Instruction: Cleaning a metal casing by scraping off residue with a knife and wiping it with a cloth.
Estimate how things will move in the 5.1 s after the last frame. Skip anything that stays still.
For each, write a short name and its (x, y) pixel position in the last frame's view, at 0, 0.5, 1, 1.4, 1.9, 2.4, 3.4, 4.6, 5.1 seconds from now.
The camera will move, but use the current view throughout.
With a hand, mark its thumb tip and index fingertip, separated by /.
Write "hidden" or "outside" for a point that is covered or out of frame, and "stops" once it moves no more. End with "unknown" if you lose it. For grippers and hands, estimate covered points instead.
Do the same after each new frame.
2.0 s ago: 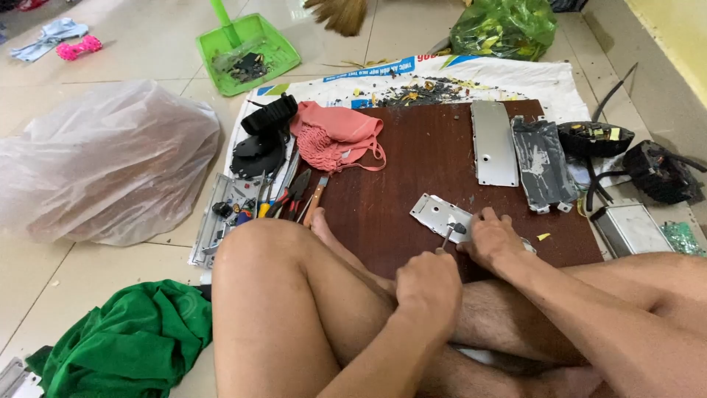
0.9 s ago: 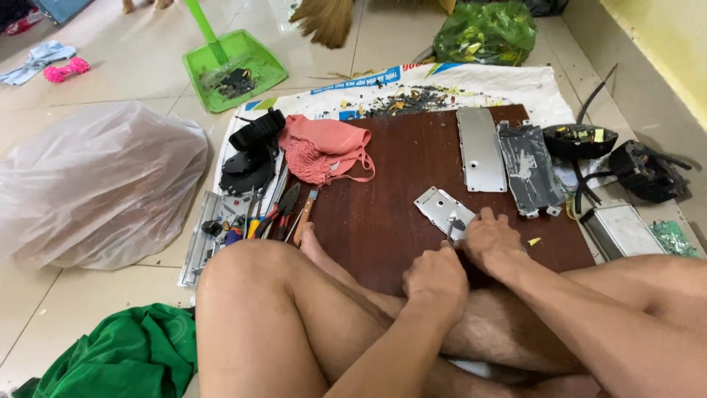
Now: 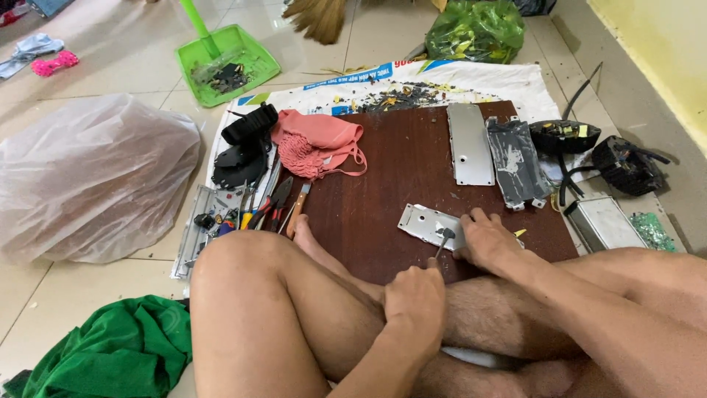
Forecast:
silver metal casing plate: (445, 230) (453, 226) (446, 230) (443, 231) (448, 225) (448, 220) (455, 248) (447, 241) (451, 241)
blue-handled screwdriver: (437, 252) (448, 246) (432, 257) (431, 246) (439, 246) (442, 233) (428, 269) (430, 266) (436, 263)
left hand: (425, 301)/(420, 270) (450, 278)/(440, 275) (424, 292)/(419, 279) (432, 272)/(426, 260) (435, 284)/(432, 262) (441, 267)/(438, 267) (416, 297)/(416, 299) (429, 312)/(422, 300) (433, 300)/(426, 298)
right hand: (463, 256)/(465, 225) (465, 254)/(474, 228) (459, 258)/(468, 231) (454, 256)/(465, 231) (462, 247)/(469, 219) (460, 237)/(470, 217) (446, 262)/(450, 221) (440, 273)/(452, 219) (437, 275)/(456, 223)

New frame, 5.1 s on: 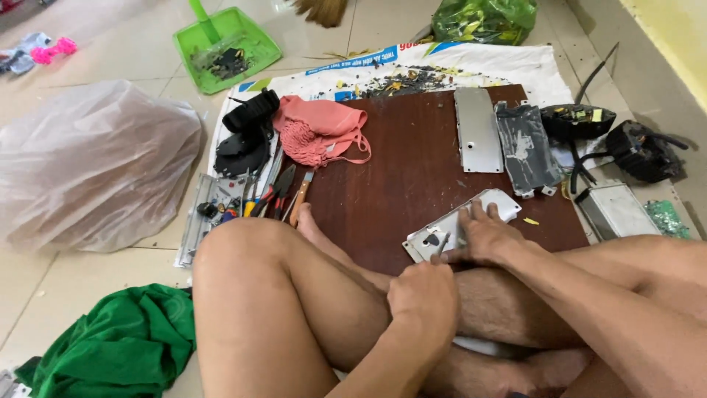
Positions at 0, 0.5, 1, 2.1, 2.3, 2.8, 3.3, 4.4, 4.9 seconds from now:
blue-handled screwdriver: (440, 251) (436, 251) (423, 254) (432, 255) (435, 252) (434, 257) (433, 255) (428, 248) (421, 247)
left hand: (436, 288)/(429, 286) (435, 283)/(426, 275) (421, 284)/(415, 278) (429, 292)/(421, 274) (435, 292)/(424, 265) (430, 292)/(422, 279) (430, 288)/(425, 281) (424, 290)/(419, 264) (407, 282)/(406, 282)
right hand: (440, 264)/(460, 211) (439, 263)/(461, 215) (439, 262)/(458, 209) (440, 260)/(464, 210) (441, 261)/(463, 215) (437, 255)/(463, 212) (440, 253)/(468, 211) (438, 258)/(465, 213) (438, 252)/(469, 223)

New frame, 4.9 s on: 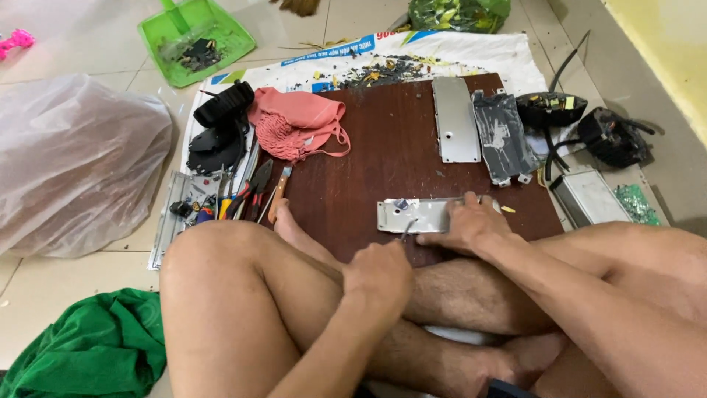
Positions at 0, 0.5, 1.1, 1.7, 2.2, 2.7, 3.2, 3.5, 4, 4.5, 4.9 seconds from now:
silver metal casing plate: (433, 216) (429, 211) (434, 210) (429, 208) (429, 211) (429, 211) (428, 213) (433, 201) stops
blue-handled screwdriver: (402, 234) (407, 246) (406, 236) (414, 216) (411, 228) (418, 237) (414, 232) (420, 217) (428, 204) (431, 212) (434, 220)
left hand: (389, 270)/(388, 270) (397, 282)/(401, 287) (396, 261)/(393, 268) (414, 251)/(407, 235) (407, 266)/(403, 242) (415, 280)/(409, 245) (417, 278)/(408, 246) (424, 254)/(416, 245) (429, 234)/(422, 233) (428, 239)/(423, 236) (426, 251)/(426, 252)
right hand: (419, 239)/(450, 208) (440, 228)/(446, 204) (435, 233)/(452, 206) (430, 234)/(449, 206) (434, 235)/(451, 210) (429, 235)/(455, 215) (430, 235)/(448, 203) (436, 226)/(454, 193) (453, 213)/(461, 193) (455, 209)/(464, 193) (457, 215)/(460, 193)

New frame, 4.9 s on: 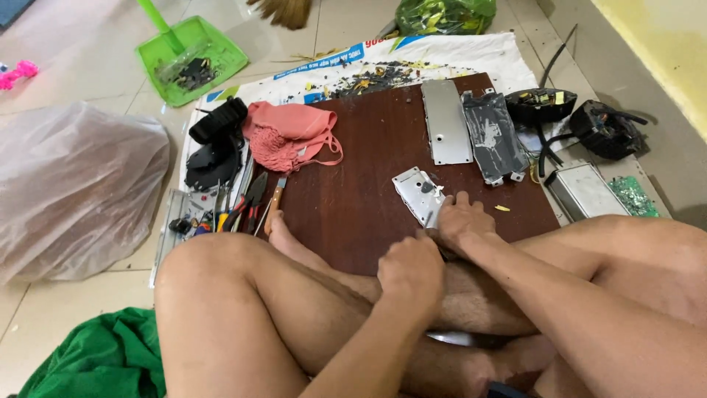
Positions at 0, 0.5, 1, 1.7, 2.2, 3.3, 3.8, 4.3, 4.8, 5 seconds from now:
silver metal casing plate: (429, 205) (431, 205) (423, 206) (426, 204) (425, 206) (426, 210) (425, 209) (409, 189) (445, 202) (445, 174)
blue-handled screwdriver: (424, 226) (426, 226) (422, 217) (423, 219) (424, 218) (410, 210) (321, 216) (370, 218) stops
pink cloth: (288, 134) (288, 134) (288, 134) (288, 134) (288, 134) (288, 134) (288, 134) (271, 129) (409, 166) (372, 132)
left hand: (418, 257)/(419, 258) (421, 262)/(417, 250) (418, 248)/(414, 234) (425, 256)/(418, 241) (419, 247)/(419, 244) (403, 238)/(402, 223) (310, 193)/(302, 199) (278, 150)/(272, 151) (389, 181)/(396, 172) (348, 128)/(344, 128)
right hand: (448, 219)/(451, 196) (433, 232)/(455, 199) (440, 222)/(452, 203) (451, 228)/(455, 200) (448, 225)/(452, 202) (432, 238)/(454, 205) (427, 227)/(444, 223) (419, 202)/(417, 191) (445, 202)/(439, 181) (453, 183)/(475, 160)

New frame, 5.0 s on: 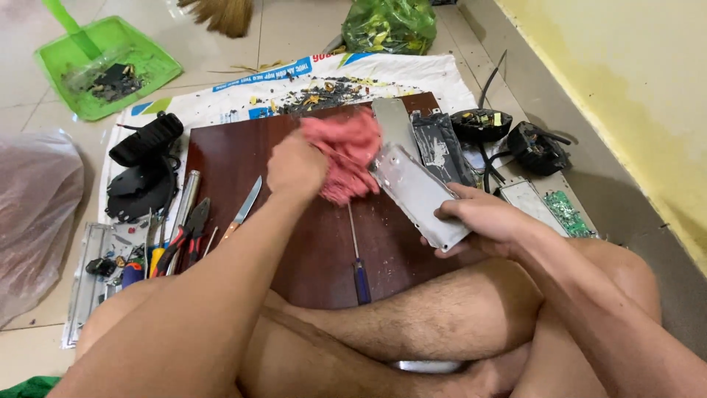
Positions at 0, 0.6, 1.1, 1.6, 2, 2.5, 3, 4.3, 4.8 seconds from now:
silver metal casing plate: (421, 199) (421, 214) (410, 231) (404, 219) (392, 228) (389, 224) (390, 220) (397, 226) (397, 221)
blue-handled screwdriver: (357, 245) (357, 245) (357, 245) (357, 245) (360, 242) (383, 243) (376, 224) (385, 249) (408, 243)
pink cloth: (344, 151) (330, 200) (350, 174) (263, 164) stops
left hand: (317, 144)/(312, 143) (326, 172)/(321, 168) (354, 171)/(347, 167) (358, 256)/(342, 258) (358, 276)/(356, 277) (384, 282)/(375, 259) (381, 259)/(378, 254) (388, 274)/(379, 259) (406, 288)/(403, 281)
right hand: (431, 211)/(449, 184) (432, 228)/(435, 201) (431, 244)/(423, 225) (409, 231)/(427, 234) (403, 247)/(411, 257) (390, 249)/(413, 256) (398, 255)/(403, 260) (395, 248)/(420, 253) (415, 242)/(429, 250)

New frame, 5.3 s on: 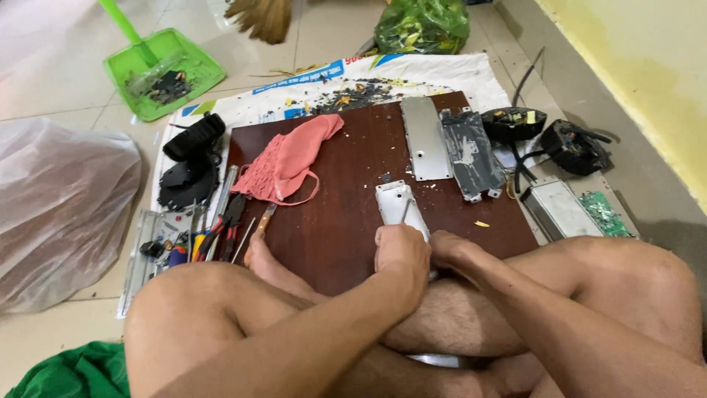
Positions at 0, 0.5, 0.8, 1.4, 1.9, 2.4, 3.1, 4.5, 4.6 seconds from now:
silver metal casing plate: (404, 216) (400, 215) (396, 204) (396, 213) (405, 214) (416, 221) (415, 218) (425, 235) (423, 236)
blue-handled screwdriver: (403, 217) (405, 220) (399, 206) (397, 212) (360, 237) (364, 239) (280, 216) stops
wooden-handled knife: (265, 219) (265, 219) (265, 219) (265, 219) (265, 219) (265, 219) (270, 189) (359, 204) (348, 223)
left hand: (412, 254)/(403, 260) (413, 262)/(402, 271) (408, 238)/(403, 245) (395, 244)/(393, 250) (352, 271)/(358, 256) (365, 270)/(363, 254) (278, 207)/(273, 208) (350, 215)/(358, 212) (337, 230)/(343, 227)
right hand: (429, 250)/(435, 259) (430, 256)/(437, 262) (429, 256)/(436, 260) (426, 260)/(432, 259) (411, 232)/(413, 202) (422, 234)/(413, 229) (421, 240)/(413, 217) (416, 252)/(432, 222) (416, 250)/(428, 220)

